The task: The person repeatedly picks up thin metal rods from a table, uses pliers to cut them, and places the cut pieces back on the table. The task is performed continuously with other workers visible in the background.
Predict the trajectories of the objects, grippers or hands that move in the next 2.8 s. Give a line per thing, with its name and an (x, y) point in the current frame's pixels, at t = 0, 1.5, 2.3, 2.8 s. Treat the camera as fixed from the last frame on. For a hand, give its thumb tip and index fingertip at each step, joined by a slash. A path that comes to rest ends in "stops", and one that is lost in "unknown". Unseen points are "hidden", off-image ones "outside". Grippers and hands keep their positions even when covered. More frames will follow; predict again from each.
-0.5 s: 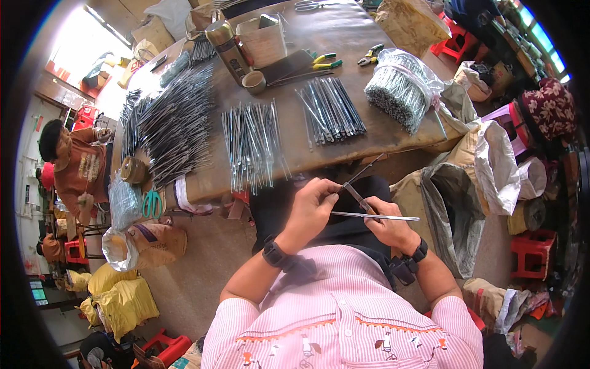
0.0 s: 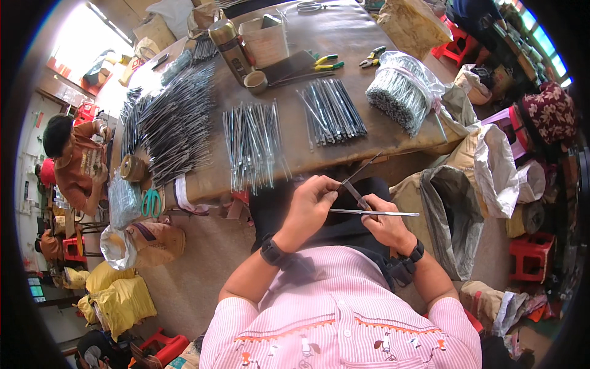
thin hinged metal rod: (371, 212) (365, 201) (346, 181) (266, 144)
left hand: (334, 194)/(337, 189) (338, 196)/(342, 191) (330, 204)/(322, 193) (266, 163)/(270, 161)
right hand: (366, 215)/(364, 205) (367, 218)/(359, 196) stops

